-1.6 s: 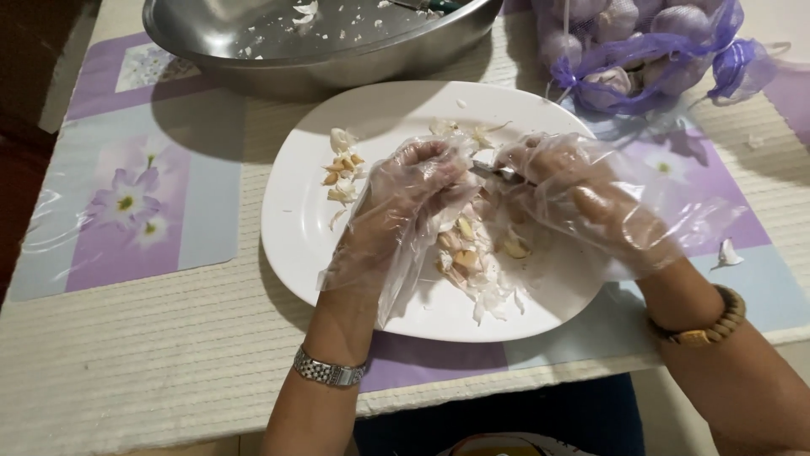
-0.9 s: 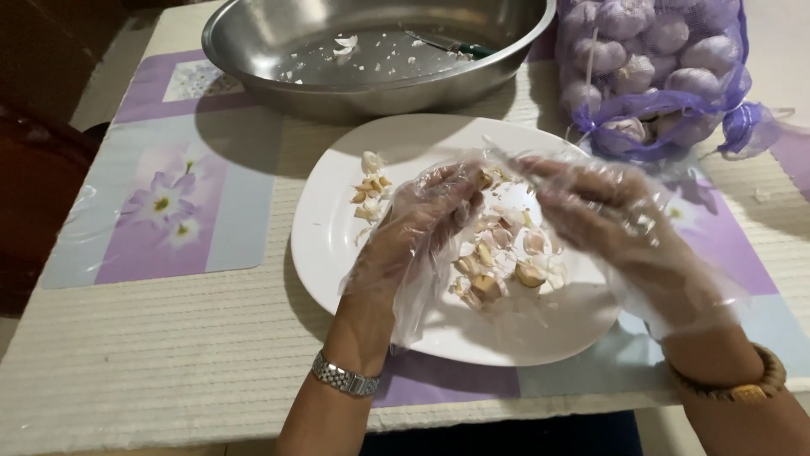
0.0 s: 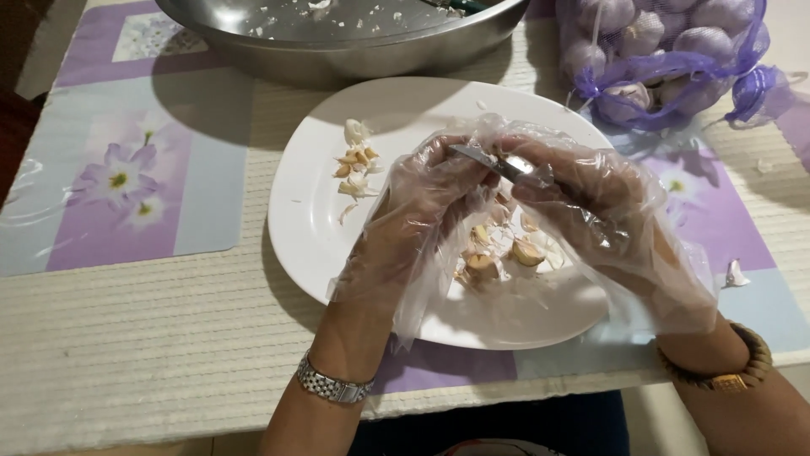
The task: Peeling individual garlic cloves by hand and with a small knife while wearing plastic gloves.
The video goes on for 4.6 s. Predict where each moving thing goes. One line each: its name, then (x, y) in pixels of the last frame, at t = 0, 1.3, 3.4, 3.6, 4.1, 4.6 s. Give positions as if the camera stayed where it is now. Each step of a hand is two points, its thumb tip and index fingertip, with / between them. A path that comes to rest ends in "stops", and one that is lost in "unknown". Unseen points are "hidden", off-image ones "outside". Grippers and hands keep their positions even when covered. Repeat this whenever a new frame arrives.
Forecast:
small knife with dark green handle: (516, 171) (521, 173) (553, 146) (553, 141) (530, 189) (554, 213)
garlic clove: (487, 165) (502, 176) (503, 188) (505, 179) (488, 150) (489, 156)
left hand: (488, 163)/(502, 154) (493, 191)/(407, 160) (452, 219)/(499, 187) (490, 204)/(513, 173) (456, 169)/(474, 146) (477, 169)/(485, 147)
right hand: (531, 198)/(518, 158) (536, 201)/(530, 181) (565, 168)/(546, 168) (561, 156)/(550, 158) (535, 220)/(511, 180) (536, 164)/(528, 161)

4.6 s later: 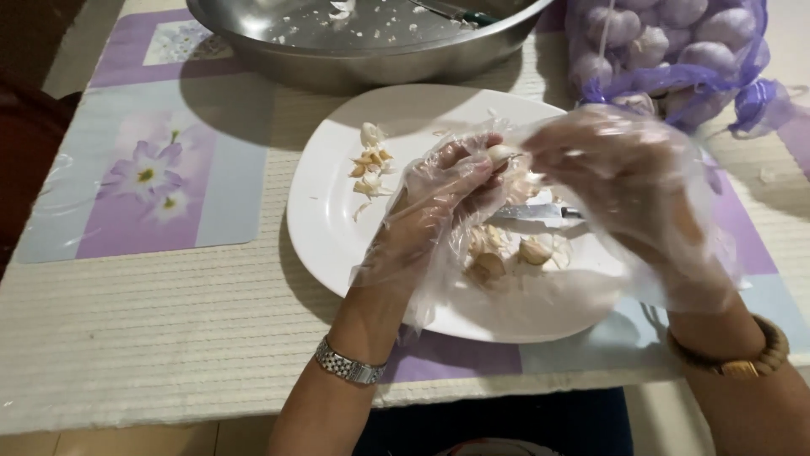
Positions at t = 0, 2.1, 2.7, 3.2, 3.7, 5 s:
garlic clove: (501, 155) (521, 182) (523, 179) (529, 176) (524, 182) (536, 193)
left hand: (490, 166)/(498, 147) (435, 161)/(497, 173) (516, 183)/(513, 163) (518, 186)/(507, 156) (524, 190)/(517, 163) (527, 200)/(523, 183)
right hand: (546, 162)/(539, 160) (555, 173)/(552, 173) (542, 183)/(541, 170) (554, 192)/(549, 175) (601, 211)/(568, 171) (551, 189)/(546, 189)

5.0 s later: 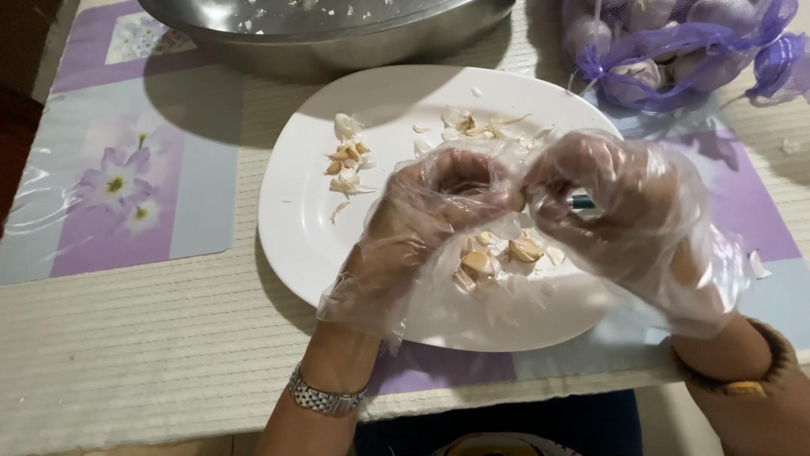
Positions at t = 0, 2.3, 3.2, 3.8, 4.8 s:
left hand: (505, 202)/(501, 182) (461, 221)/(483, 160) (492, 216)/(471, 160) (453, 202)/(478, 162) (415, 209)/(425, 186)
right hand: (534, 186)/(528, 186) (532, 184)/(541, 156) (547, 171)/(542, 161) (538, 186)/(547, 169) (544, 169)/(530, 199)

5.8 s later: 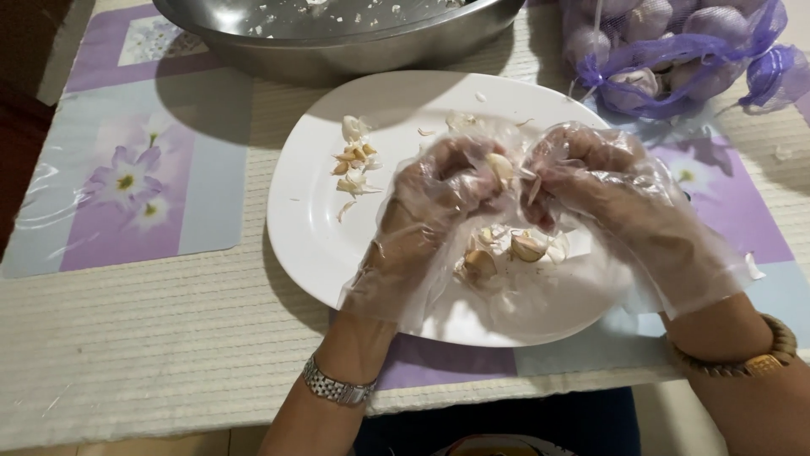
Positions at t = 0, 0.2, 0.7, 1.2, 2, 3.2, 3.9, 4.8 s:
garlic clove: (500, 168) (488, 158) (505, 173) (505, 183) (514, 185) (519, 183) (522, 185) (523, 189)
left hand: (483, 193)/(490, 155) (437, 186)/(461, 133) (500, 198)/(497, 145) (507, 192)/(496, 171) (497, 210)/(497, 167) (517, 207)/(499, 166) (501, 212)/(503, 168) (504, 211)/(505, 165)
right hand: (545, 177)/(541, 203) (550, 184)/(628, 151) (540, 190)/(539, 165) (553, 188)/(547, 180) (572, 157)/(562, 158) (562, 184)/(558, 164) (572, 185)/(566, 170) (559, 165)/(560, 158)

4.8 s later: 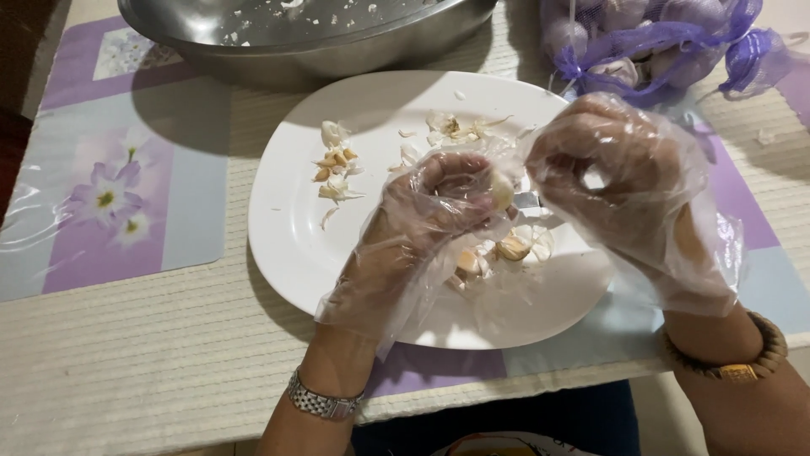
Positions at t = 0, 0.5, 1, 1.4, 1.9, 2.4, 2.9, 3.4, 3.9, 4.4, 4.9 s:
left hand: (482, 214)/(483, 166) (473, 207)/(488, 162) (448, 206)/(484, 164) (513, 183)/(504, 164) (465, 207)/(483, 180) (464, 211)/(476, 172) (499, 202)/(493, 187) (492, 203)/(491, 176) (485, 212)/(474, 184) (459, 234)/(480, 172) (472, 209)/(481, 167)
right hand: (538, 163)/(538, 156) (540, 181)/(545, 178) (542, 187)/(542, 160) (535, 212)/(534, 168) (542, 188)/(522, 172) (525, 188)/(515, 180) (525, 189)/(521, 186) (539, 198)/(530, 176) (522, 194)/(527, 175) (525, 198)/(523, 178) (529, 207)/(527, 177)

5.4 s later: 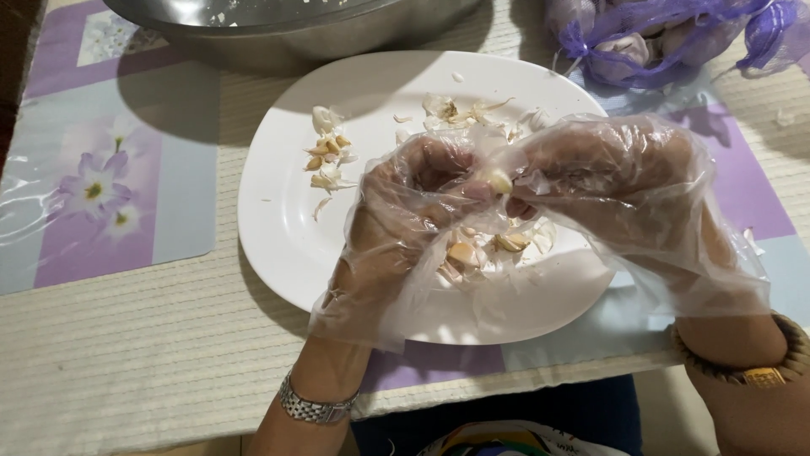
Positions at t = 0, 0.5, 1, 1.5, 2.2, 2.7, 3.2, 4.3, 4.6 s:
garlic clove: (497, 182) (499, 183) (499, 184) (504, 183) (499, 177) (510, 194) (503, 182) (501, 181) (513, 189)
left hand: (451, 233)/(461, 163) (456, 236)/(460, 167) (491, 197)/(472, 172) (496, 192)/(476, 177) (482, 211)/(460, 173) (500, 200)/(490, 179) (474, 201)/(466, 165) (498, 198)/(477, 173) (470, 242)/(479, 164)
right hand: (535, 203)/(541, 186) (537, 205)/(542, 166) (542, 196)/(553, 189) (522, 177)/(526, 162) (532, 187)/(522, 181) (532, 197)/(540, 152) (535, 200)/(534, 170) (527, 188)/(531, 157) (544, 189)/(541, 141)

